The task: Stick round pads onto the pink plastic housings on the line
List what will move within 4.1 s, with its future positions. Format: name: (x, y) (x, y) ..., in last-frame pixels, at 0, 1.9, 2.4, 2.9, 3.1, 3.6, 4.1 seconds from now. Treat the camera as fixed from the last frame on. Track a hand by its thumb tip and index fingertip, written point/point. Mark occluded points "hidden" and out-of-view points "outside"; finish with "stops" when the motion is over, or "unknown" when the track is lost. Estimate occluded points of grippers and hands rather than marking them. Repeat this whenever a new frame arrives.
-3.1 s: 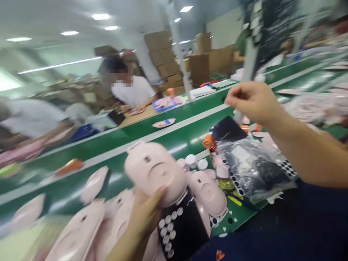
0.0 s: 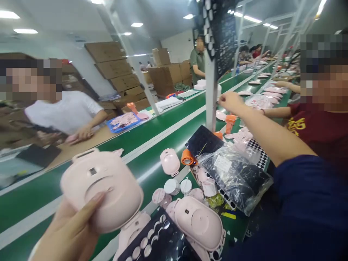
pink plastic housing: (102, 190) hidden (153, 183) (153, 183) (153, 183) (153, 183) hidden
pink plastic housing: hidden hidden hidden (81, 209) (101, 198) (70, 221) hidden
small black round pad: hidden hidden hidden hidden (191, 128) (78, 209) hidden

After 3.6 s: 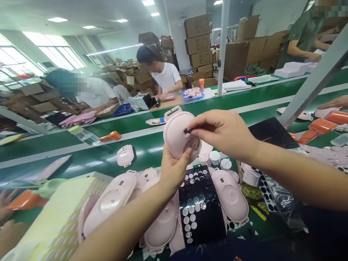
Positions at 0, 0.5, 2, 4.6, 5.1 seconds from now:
pink plastic housing: (182, 135) (177, 129) (178, 127) (198, 139) (198, 139)
pink plastic housing: (126, 155) (126, 155) (126, 155) (126, 155) (146, 141)
black sheet of round pads: (200, 205) (200, 205) (200, 205) (219, 182) (202, 162)
small black round pad: (187, 131) (175, 139) (181, 141) hidden hidden
left hand: (191, 148)/(177, 136) (187, 152)/(171, 136) (194, 157)/(174, 135) (134, 208)/(139, 204) unknown
right hand: (196, 129)/(186, 131) (182, 144)/(180, 145) (185, 149)/(185, 143) (246, 229)/(257, 240) (211, 182)/(209, 174)

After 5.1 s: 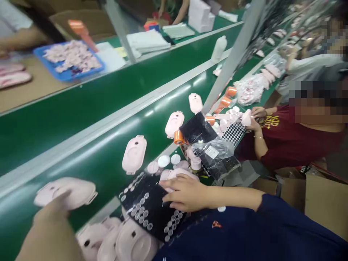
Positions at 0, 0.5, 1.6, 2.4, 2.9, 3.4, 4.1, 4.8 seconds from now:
pink plastic housing: (41, 219) (48, 211) outside outside outside outside outside outside
black sheet of round pads: (152, 207) (156, 184) (125, 237) outside outside (164, 213) (128, 206) (128, 206)
right hand: (169, 205)/(164, 199) (193, 155)/(186, 150) (150, 228)/(143, 221) outside outside (168, 227)/(178, 214) outside outside

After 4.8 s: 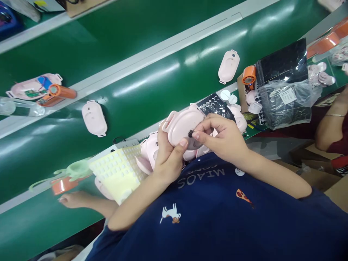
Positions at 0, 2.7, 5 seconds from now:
pink plastic housing: (186, 127) (267, 45) (267, 45)
pink plastic housing: hidden (192, 130) (226, 66)
black sheet of round pads: (215, 107) (233, 112) (238, 111)
small black round pad: (191, 133) (204, 74) hidden
left hand: (185, 141)/(170, 116) (188, 146)/(181, 128) (196, 131)/(188, 126)
right hand: (192, 134)/(195, 137) (238, 113)/(239, 113) (244, 114)/(247, 116)

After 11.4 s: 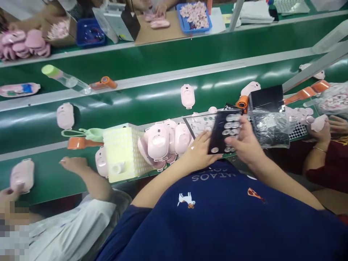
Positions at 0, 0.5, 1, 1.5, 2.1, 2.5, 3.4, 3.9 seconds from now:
black sheet of larger round pads: (223, 132) (237, 120) (207, 133) (204, 133) (188, 152) (192, 146) (178, 145) (177, 142)
right hand: (225, 139)/(229, 115) (240, 131)/(249, 115) (214, 149)/(206, 138) (213, 149)/(217, 115) (199, 160)/(197, 144) (202, 154)/(199, 141) (215, 120)/(214, 122) (219, 117)/(218, 118)

